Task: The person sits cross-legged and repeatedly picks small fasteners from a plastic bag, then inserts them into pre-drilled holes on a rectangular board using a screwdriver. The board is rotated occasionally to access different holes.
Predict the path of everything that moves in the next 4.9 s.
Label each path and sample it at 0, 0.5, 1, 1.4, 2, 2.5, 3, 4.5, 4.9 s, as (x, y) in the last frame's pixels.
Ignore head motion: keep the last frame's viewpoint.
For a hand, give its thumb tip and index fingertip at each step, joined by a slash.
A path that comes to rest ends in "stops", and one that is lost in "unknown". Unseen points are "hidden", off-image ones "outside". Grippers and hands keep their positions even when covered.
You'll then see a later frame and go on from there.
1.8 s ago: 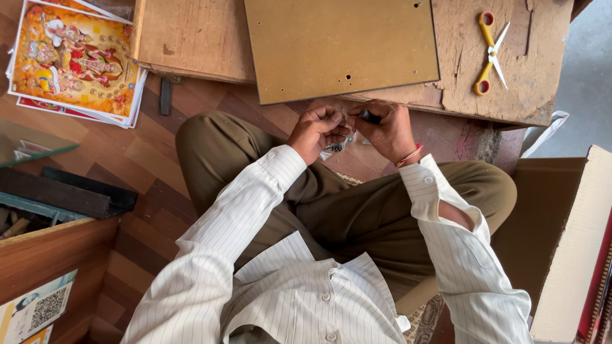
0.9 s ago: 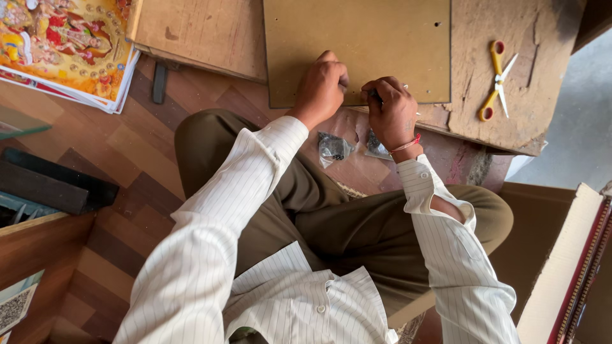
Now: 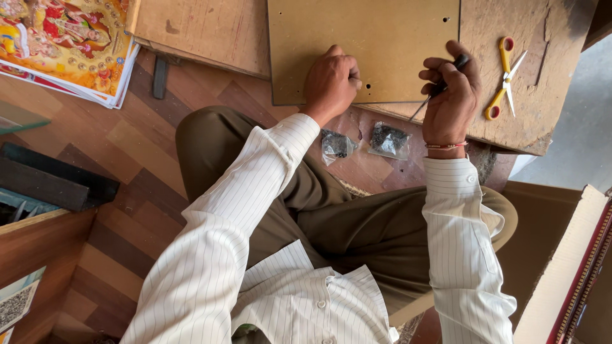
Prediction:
black-handled screwdriver: (440, 87) (403, 82) (404, 83) (403, 83) (393, 84) (390, 88) (391, 90) (383, 64) (381, 71)
left hand: (356, 83)/(351, 83) (354, 82)/(350, 83) (354, 85)/(350, 85) (354, 82)/(350, 84) (352, 82)/(351, 82) (355, 82)/(352, 84) (353, 81)/(352, 83) (369, 82)/(368, 75) (367, 83)/(369, 77)
right hand: (450, 66)/(451, 43) (404, 69)/(418, 47) (409, 69)/(421, 49) (403, 78)/(420, 50) (394, 80)/(405, 58) (394, 85)/(402, 66) (389, 84)/(401, 79) (370, 63)/(388, 58) (384, 72)/(392, 52)

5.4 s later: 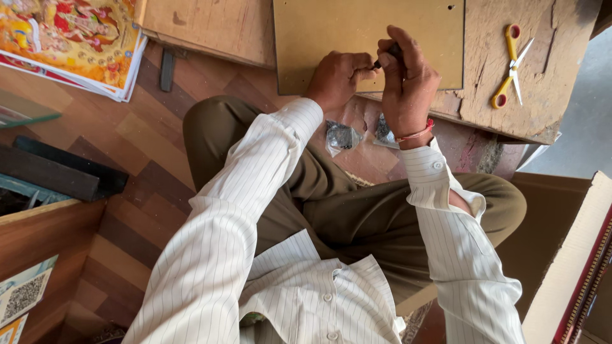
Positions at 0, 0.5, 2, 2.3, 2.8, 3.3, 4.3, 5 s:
right hand: (388, 55)/(392, 37) (378, 50)/(394, 39) (385, 51)/(388, 39) (380, 44)/(399, 52) (392, 45)/(401, 39) (390, 53)/(391, 32) (397, 50)/(397, 29) (398, 49)/(398, 41)

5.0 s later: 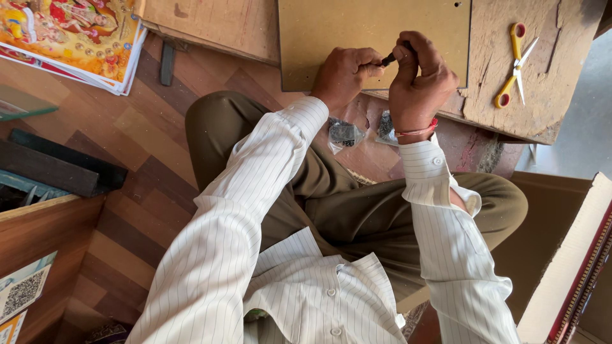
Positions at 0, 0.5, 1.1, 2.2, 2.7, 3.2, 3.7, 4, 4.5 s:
rectangular brown board with holes: (375, 36) (375, 36) (393, 27) (424, 36) (431, 30) stops
black-handled screwdriver: (393, 55) (467, 62) (425, 106) (408, 110) (436, 101) (455, 108) (423, 115) (447, 107) (431, 94)
small clear bag of screws: (345, 134) (345, 134) (345, 134) (341, 128) (344, 126) (351, 130) (361, 135) stops
left hand: (381, 69)/(379, 65) (328, 25)/(322, 11) (346, 95)/(335, 91) (339, 144)/(340, 146) (341, 136)/(341, 139) (343, 138)/(342, 139) (387, 100)/(389, 109) (400, 94)/(398, 98) (399, 79)/(403, 81)
right hand: (405, 46)/(405, 39) (504, 49)/(489, 66) (438, 78)/(428, 73) (385, 127)/(414, 86) (409, 103)/(434, 80) (436, 102)/(437, 96) (403, 113)/(403, 105) (427, 102)/(426, 98) (419, 95)/(420, 90)

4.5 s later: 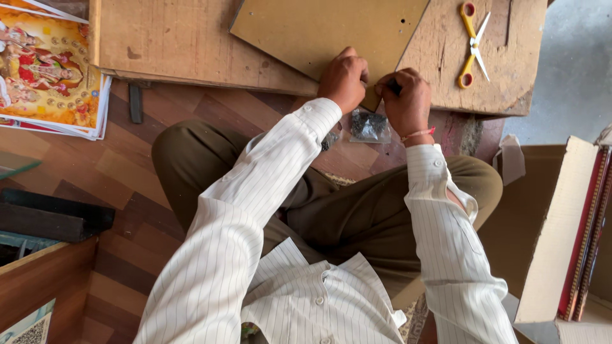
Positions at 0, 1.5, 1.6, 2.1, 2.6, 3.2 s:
black-handled screwdriver: (393, 87) (416, 83) (416, 84) (402, 87) (401, 87) (407, 77)
right hand: (382, 89)/(382, 85) (401, 74)/(404, 72) (399, 77)/(401, 75) (383, 84)/(385, 85) (382, 85)/(385, 85) (410, 66)/(420, 49)

